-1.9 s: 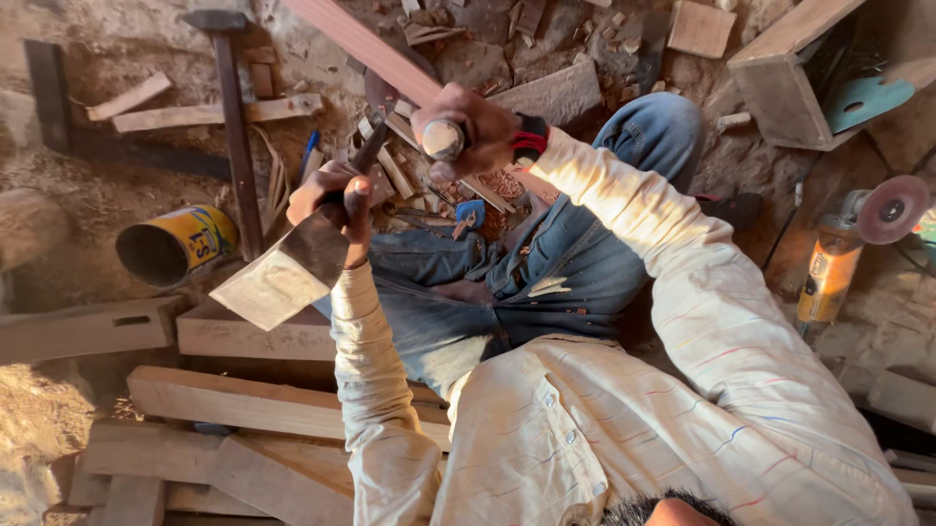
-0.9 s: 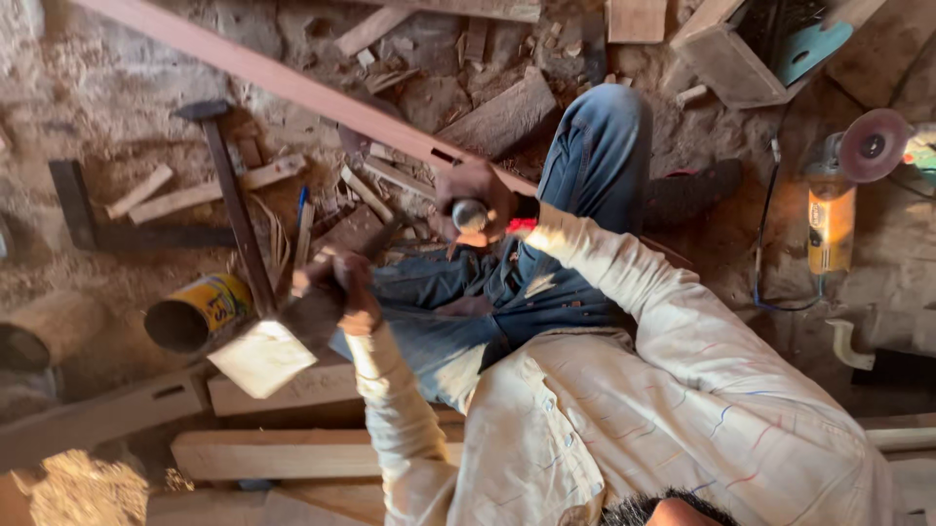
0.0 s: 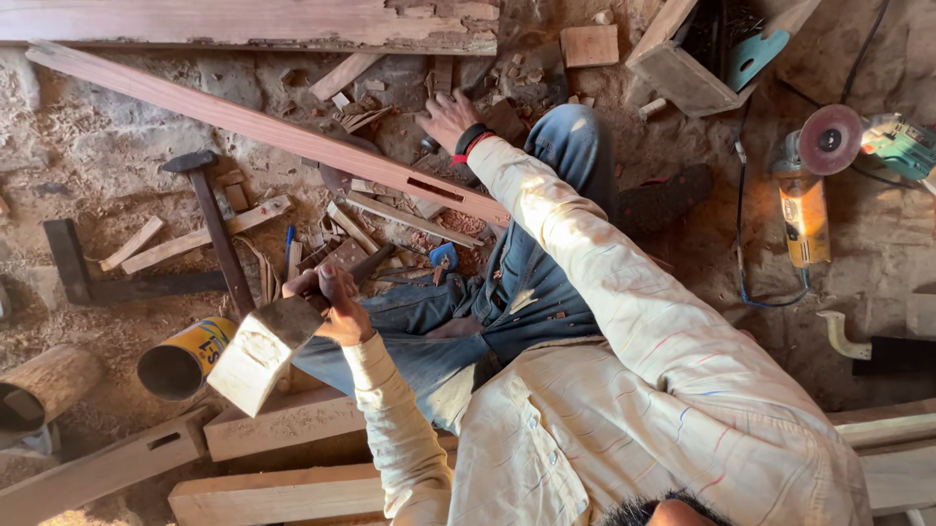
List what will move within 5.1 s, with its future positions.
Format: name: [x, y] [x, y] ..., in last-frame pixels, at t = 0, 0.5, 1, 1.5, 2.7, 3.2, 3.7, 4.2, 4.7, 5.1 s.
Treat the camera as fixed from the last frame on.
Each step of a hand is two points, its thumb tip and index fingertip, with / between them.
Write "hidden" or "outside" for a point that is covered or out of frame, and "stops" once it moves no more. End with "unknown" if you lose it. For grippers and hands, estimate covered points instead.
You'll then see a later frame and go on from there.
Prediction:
steel adze with wooden handle: [266, 351] [270, 348] [293, 333] [286, 347] [251, 296] [314, 338] [313, 335] [311, 340] stops
dark-handled chisel: [442, 129] [416, 93] stops
orange-handled chisel: hidden hidden hidden hidden [580, 25] [454, 138] [453, 146] stops
left hand: [324, 268]/[319, 281] [329, 264]/[330, 276] [346, 257]/[346, 269] [340, 266]/[336, 271] [323, 244]/[278, 228] [361, 256]/[344, 263] [361, 254]/[339, 259] [358, 256]/[337, 264] [359, 265]/[342, 271] [358, 264]/[345, 271]
right hand: [433, 125]/[409, 106] [635, 177]/[635, 167] [612, 258]/[616, 242] [622, 259]/[622, 248] [588, 24]/[596, 5] [427, 132]/[447, 130] [435, 144]/[445, 140] [423, 140]/[436, 138] [417, 143]/[432, 142] [427, 145]/[441, 141]

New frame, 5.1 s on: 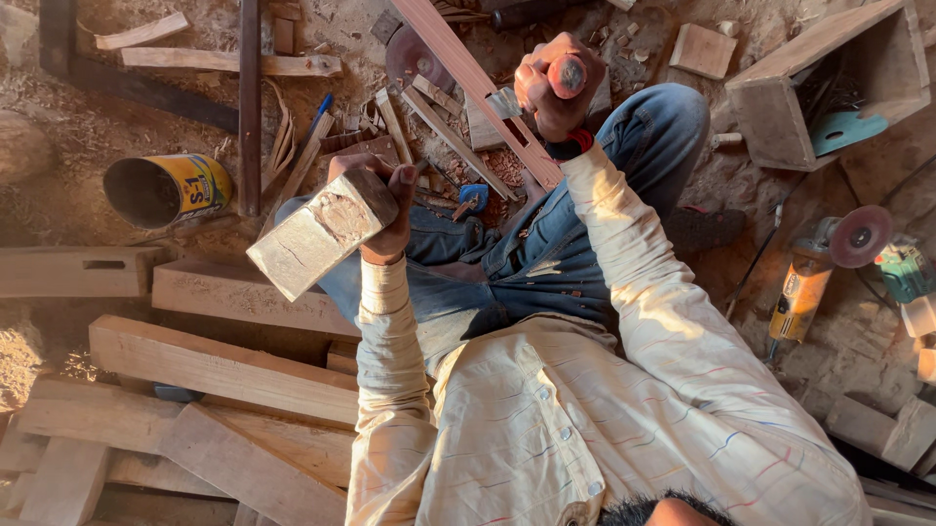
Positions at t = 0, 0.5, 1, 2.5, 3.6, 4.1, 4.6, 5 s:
steel adze with wooden handle: [323, 229] [319, 234] [330, 223] [435, 193] [449, 162] [428, 146] [399, 144] [324, 203]
orange-handled chisel: [547, 83] [544, 86] [530, 96] hidden hidden hidden [533, 149] [478, 97]
long reddish wooden plank with a slot: [453, 56] [453, 56] [453, 56] [453, 56] [453, 56] [453, 56] [453, 56] outside
left hand: [401, 165]/[386, 166] [396, 166]/[375, 166] [413, 149]/[392, 143] [475, 173]/[455, 95] [471, 145]/[462, 119] [458, 161]/[450, 111] [445, 149]/[443, 122] [404, 130]/[389, 139]
right hand: [528, 70]/[542, 74] [520, 75]/[534, 77] [500, 92]/[515, 87] [476, 136]/[484, 124] [470, 122]/[474, 112] [474, 134]/[482, 125] [491, 151]/[503, 140] [446, 126]/[464, 106]

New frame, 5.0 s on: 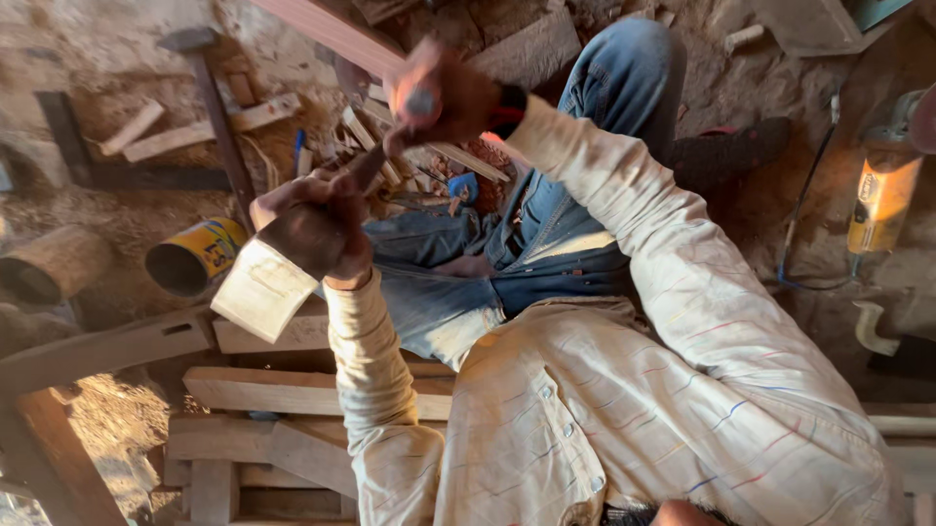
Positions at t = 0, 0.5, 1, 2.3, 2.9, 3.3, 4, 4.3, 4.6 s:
steel adze with wooden handle: [285, 267] [304, 279] [324, 269] [357, 141] [297, 178] [287, 196] [373, 135] [317, 233] [341, 178]
orange-handled chisel: [418, 99] [404, 124] [425, 45] hidden hidden hidden hidden hidden hidden
long reddish wooden plank with a slot: [336, 32] [350, 45] [361, 63] stops
left hand: [341, 171]/[328, 186] [345, 188]/[326, 204] [361, 170]/[340, 190] [391, 157]/[385, 145] [377, 163]/[373, 151] [370, 173]/[363, 157] [393, 173]/[383, 156] [392, 187]/[379, 170] [402, 194]/[387, 177]
right hand: [395, 141]/[409, 113] [378, 132]/[388, 120] [401, 75]/[421, 60] [417, 133]/[416, 93] [455, 135]/[425, 84] [433, 139]/[413, 63] [434, 132]/[434, 76] [433, 136]/[438, 90] [433, 137]/[444, 99]

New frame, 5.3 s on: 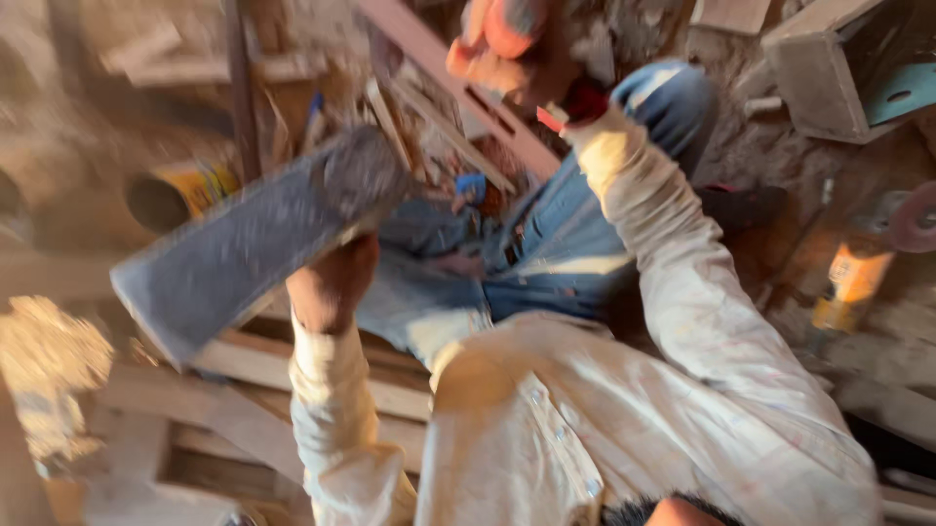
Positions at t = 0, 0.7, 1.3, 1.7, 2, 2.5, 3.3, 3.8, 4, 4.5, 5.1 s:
steel adze with wooden handle: [266, 241] [296, 238] [358, 177] [372, 186] [376, 145] [389, 145] [305, 250] [312, 259] [312, 257] [309, 262] [302, 227]
orange-handled chisel: [509, 29] [470, 60] hidden hidden hidden hidden [480, 61] [488, 57] [486, 56] [474, 69] [487, 102]
left hand: [369, 203]/[348, 173] [387, 205]/[373, 183] [410, 172]/[401, 140] [411, 171]/[406, 143] [416, 174]/[401, 142] [405, 159]/[401, 135] [383, 158]/[347, 156] [380, 163]/[351, 178] [382, 161]/[361, 186] [378, 162]/[371, 204] [396, 162]/[385, 152]
right hand: [452, 79]/[490, 62] [423, 85]/[459, 81] [431, 128]/[448, 115] [432, 131]/[447, 117] [435, 121]/[450, 106] [444, 128]/[459, 111] [452, 81]/[460, 66] [443, 77]/[464, 70] [446, 78]/[468, 67] [429, 93]/[457, 83] [454, 136]/[467, 111]

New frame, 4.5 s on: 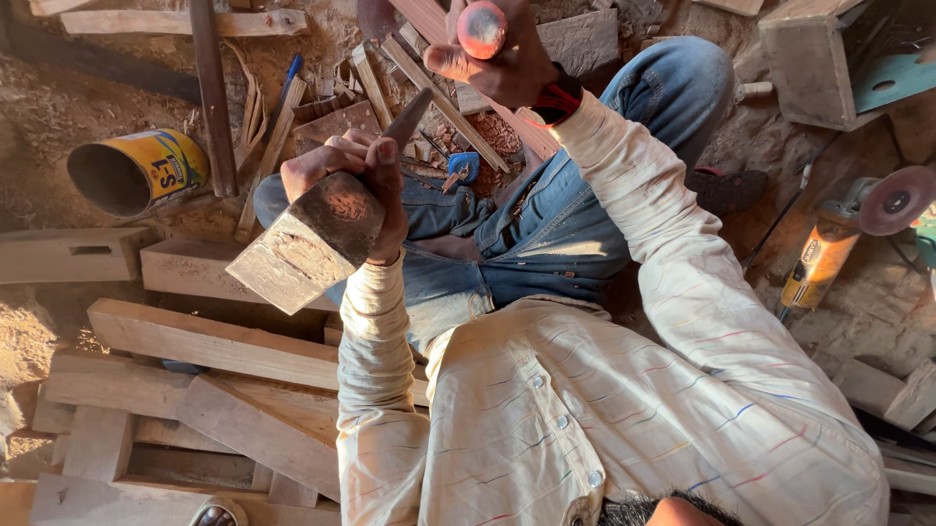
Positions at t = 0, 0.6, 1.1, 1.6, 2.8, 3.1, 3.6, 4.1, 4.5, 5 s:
steel adze with wooden handle: [310, 241] [307, 202] [311, 159] [392, 154] [345, 206] [342, 211] [383, 136] [429, 112] [408, 157] [298, 222]
orange-handled chisel: [481, 34] [497, 71] hidden hidden [502, 29] [495, 55] hidden hidden hidden [512, 55]
left hand: [386, 131]/[375, 178] [410, 131]/[401, 120] [432, 141]/[426, 114] [439, 144]/[422, 108] [438, 124]/[400, 124] [428, 128]/[393, 118] [429, 140]/[439, 112] [435, 151]/[429, 139] [444, 170]/[437, 125] [438, 173]/[420, 167]
right hand: [431, 59]/[462, 49] [460, 106]/[474, 80] [460, 113]/[477, 92] [462, 114]/[482, 97] [456, 58]/[486, 47] [454, 90]/[485, 72] [467, 114]/[492, 95] [471, 116]/[495, 100] [469, 116]/[495, 103] [468, 74]/[498, 62]

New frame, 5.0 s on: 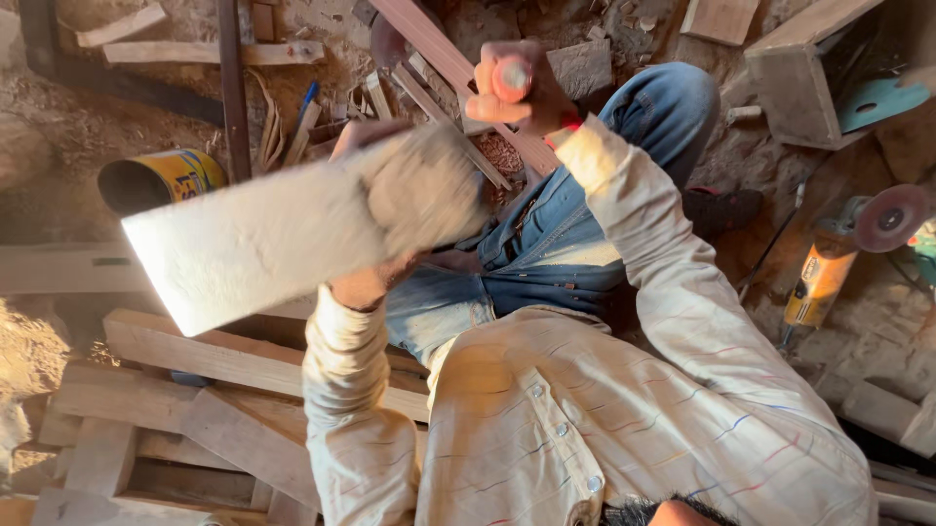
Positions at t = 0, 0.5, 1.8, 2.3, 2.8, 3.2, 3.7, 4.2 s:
steel adze with wooden handle: [307, 226] [337, 243] [380, 174] [416, 223] [393, 218] [269, 319] [281, 310] [379, 215]
orange-handled chisel: [509, 79] [510, 69] hidden hidden [532, 87] [550, 77] [502, 100] hidden
long reddish wooden plank with a slot: [431, 44] [431, 44] [431, 44] [431, 44] [431, 44] [442, 21] [426, 26] [423, 35]
left hand: [439, 183]/[422, 178] [425, 163]/[407, 194] [451, 192]/[451, 173] [456, 206]/[464, 174] [454, 192]/[454, 175] [427, 215]/[401, 209] [424, 192]/[395, 218] [451, 162]/[442, 126]
right hand: [468, 96]/[497, 85] [467, 96]/[496, 87] [477, 155]/[500, 135] [475, 169]/[497, 146] [479, 132]/[503, 111] [506, 120]/[527, 99] [463, 125]/[488, 111] [462, 143]/[487, 129]

